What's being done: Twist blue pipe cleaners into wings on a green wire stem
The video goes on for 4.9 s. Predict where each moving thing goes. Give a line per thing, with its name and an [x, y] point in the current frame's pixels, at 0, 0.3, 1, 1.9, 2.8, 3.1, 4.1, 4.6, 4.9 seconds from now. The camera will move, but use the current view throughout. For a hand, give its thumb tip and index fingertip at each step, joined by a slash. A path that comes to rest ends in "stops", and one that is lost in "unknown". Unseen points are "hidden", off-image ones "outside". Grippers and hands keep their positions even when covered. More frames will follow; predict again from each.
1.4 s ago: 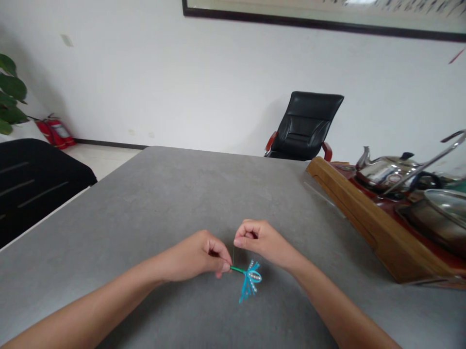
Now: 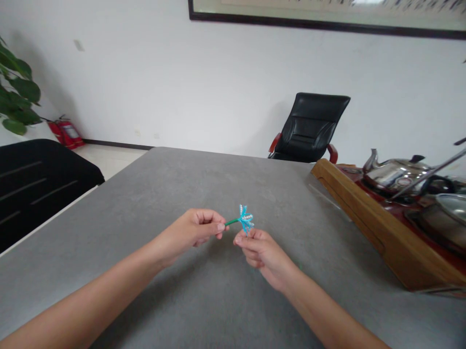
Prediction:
blue beaded flower on green stem: [242, 219] [250, 245] [245, 272] [240, 217] [245, 294] [242, 276] [234, 216] [246, 262] [237, 291]
thin green thread: hidden hidden hidden hidden [233, 258] hidden hidden [259, 295] [259, 294]
left hand: [228, 225]/[223, 234] [230, 245]/[232, 254] [222, 264]/[225, 276] [222, 223]/[215, 234] [219, 278]/[221, 294] [216, 268]/[216, 282] [216, 218]/[215, 228] [222, 256]/[222, 266] [213, 272]/[215, 289]
right hand: [235, 239]/[240, 243] [238, 240]/[239, 246] [236, 242]/[238, 251] [230, 246]/[236, 253] [237, 239]/[239, 245] [242, 245]/[240, 257] [232, 258]/[234, 271] [234, 246]/[241, 254] [235, 239]/[241, 248]

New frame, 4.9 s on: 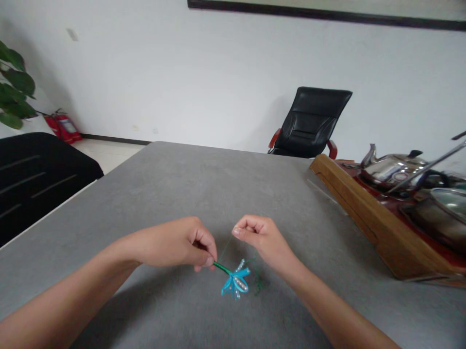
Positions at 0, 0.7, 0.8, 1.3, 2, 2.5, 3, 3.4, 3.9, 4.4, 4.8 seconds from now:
blue beaded flower on green stem: [234, 277] [230, 233] [230, 228] [230, 212] [236, 217] [233, 273] [235, 237] [236, 213] [238, 213] [241, 276] [231, 259]
thin green thread: [255, 281] [248, 282] [247, 283] [249, 279] [252, 275] [261, 267] [251, 267] hidden hidden hidden hidden
left hand: [210, 261]/[212, 276] [210, 233]/[207, 244] [210, 229]/[209, 239] [211, 214]/[205, 226] [215, 220]/[214, 230] [209, 259]/[210, 272] unknown
right hand: [233, 230]/[238, 239] [230, 249]/[234, 268] [229, 251]/[232, 270] [225, 255]/[226, 270] [230, 236]/[236, 243] [233, 229]/[237, 237] [233, 240]/[234, 255] [223, 256]/[223, 274] [222, 240]/[225, 250] [229, 233]/[231, 241] [230, 239]/[231, 252]

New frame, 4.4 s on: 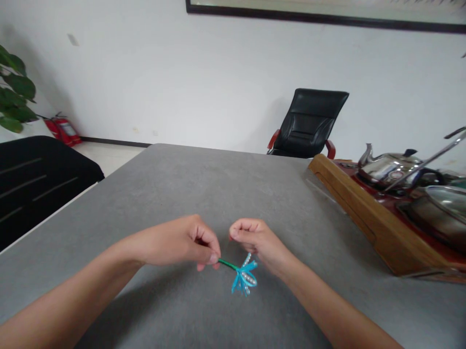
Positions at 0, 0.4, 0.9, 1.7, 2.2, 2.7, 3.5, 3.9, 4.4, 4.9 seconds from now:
blue beaded flower on green stem: [242, 272] [232, 257] [235, 216] [246, 231] [242, 273] [228, 244] [236, 209] [234, 203] [235, 209] [229, 201]
thin green thread: hidden hidden hidden [255, 270] [231, 244] hidden hidden hidden hidden hidden
left hand: [217, 259]/[218, 274] [208, 247]/[203, 262] [215, 218]/[212, 228] [221, 235]/[217, 236] [211, 256]/[215, 268] [208, 239]/[211, 252] [212, 211]/[220, 212] [214, 210]/[219, 214] [219, 218]/[218, 221] [218, 210]/[213, 225]
right hand: [230, 232]/[232, 240] [231, 236]/[231, 250] [226, 250]/[230, 266] [227, 234]/[231, 242] [236, 225]/[237, 234] [235, 244]/[233, 262] [231, 246]/[226, 258] [232, 241]/[226, 252] [233, 237]/[230, 250] [232, 235]/[229, 246]

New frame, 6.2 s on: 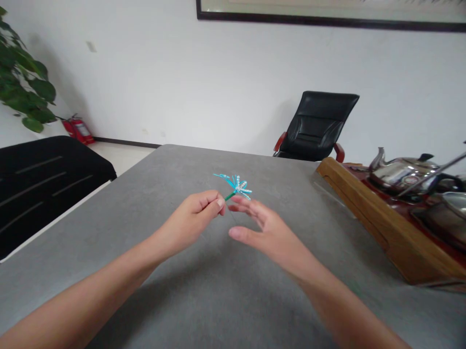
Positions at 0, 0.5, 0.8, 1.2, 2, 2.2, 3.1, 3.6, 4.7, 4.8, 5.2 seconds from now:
blue beaded flower on green stem: [236, 189] [243, 198] [247, 200] [255, 199] [256, 219] [264, 233] [248, 224] [243, 205] [268, 259] [268, 260] [261, 240]
thin green thread: [354, 289] [354, 289] [354, 289] [354, 289] [342, 285] [352, 285] hidden hidden [255, 238] [255, 238] hidden
left hand: [226, 201]/[221, 217] [235, 209]/[229, 225] [239, 215]/[234, 222] [233, 217]/[231, 216] [229, 228]/[236, 229] [230, 236]/[239, 236] [224, 229]/[231, 227] [218, 217]/[223, 214] [228, 246]/[240, 246] [229, 246]/[240, 247] [227, 236]/[235, 236]
right hand: [232, 230]/[231, 205] [235, 211]/[235, 216] [240, 209]/[240, 215] [247, 206]/[251, 212] [246, 225]/[245, 227] [247, 231]/[247, 234] [254, 225]/[255, 231] [247, 234]/[245, 241] [252, 222]/[253, 227] [253, 221]/[254, 227] [258, 225]/[258, 234]

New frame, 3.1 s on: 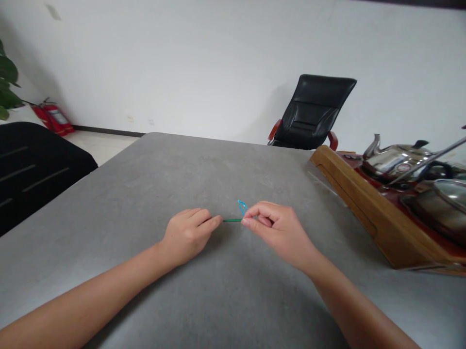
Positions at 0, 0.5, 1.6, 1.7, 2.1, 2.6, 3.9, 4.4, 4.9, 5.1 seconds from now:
blue beaded flower on green stem: [239, 217] [234, 197] [258, 254] [258, 254] [252, 233] [242, 206] [256, 247] [244, 211] [246, 212] [252, 225]
left hand: [213, 223]/[220, 221] [206, 210]/[212, 207] [217, 241]/[229, 241] [217, 242]/[229, 241] [215, 231]/[225, 230] [206, 216]/[215, 212] [217, 237]/[227, 238] [208, 218]/[218, 215] [209, 220]/[219, 215] [211, 226]/[222, 223]
right hand: [244, 219]/[245, 225] [238, 228]/[235, 235] [243, 215]/[244, 220] [244, 215]/[245, 220] [248, 219]/[248, 229] [239, 239]/[241, 251] [246, 212]/[246, 219] [239, 239]/[240, 250] [234, 234]/[236, 242] [233, 233]/[240, 238]

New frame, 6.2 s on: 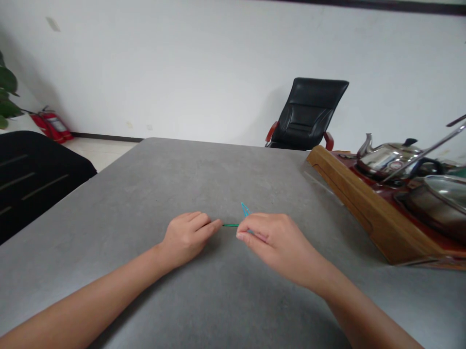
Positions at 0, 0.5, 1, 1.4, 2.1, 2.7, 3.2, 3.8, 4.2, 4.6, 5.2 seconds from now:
blue beaded flower on green stem: [236, 225] [240, 207] [251, 228] [256, 250] [254, 246] [241, 211] [241, 208] [256, 251] [255, 252] [254, 246] [243, 215]
left hand: [211, 227]/[220, 225] [206, 219]/[214, 215] [211, 230]/[220, 226] [213, 240]/[226, 239] [217, 239]/[226, 238] [208, 222]/[216, 218] [208, 221]/[215, 217] [214, 240]/[227, 240] [216, 240]/[226, 241] [217, 238]/[225, 237] [209, 222]/[217, 219]
right hand: [241, 233]/[240, 242] [237, 237]/[239, 248] [234, 231]/[239, 236] [236, 225]/[240, 231] [241, 222]/[244, 230] [235, 246]/[238, 253] [235, 236]/[235, 244] [238, 223]/[241, 228] [241, 218]/[243, 223] [243, 219]/[245, 228] [237, 241]/[240, 251]

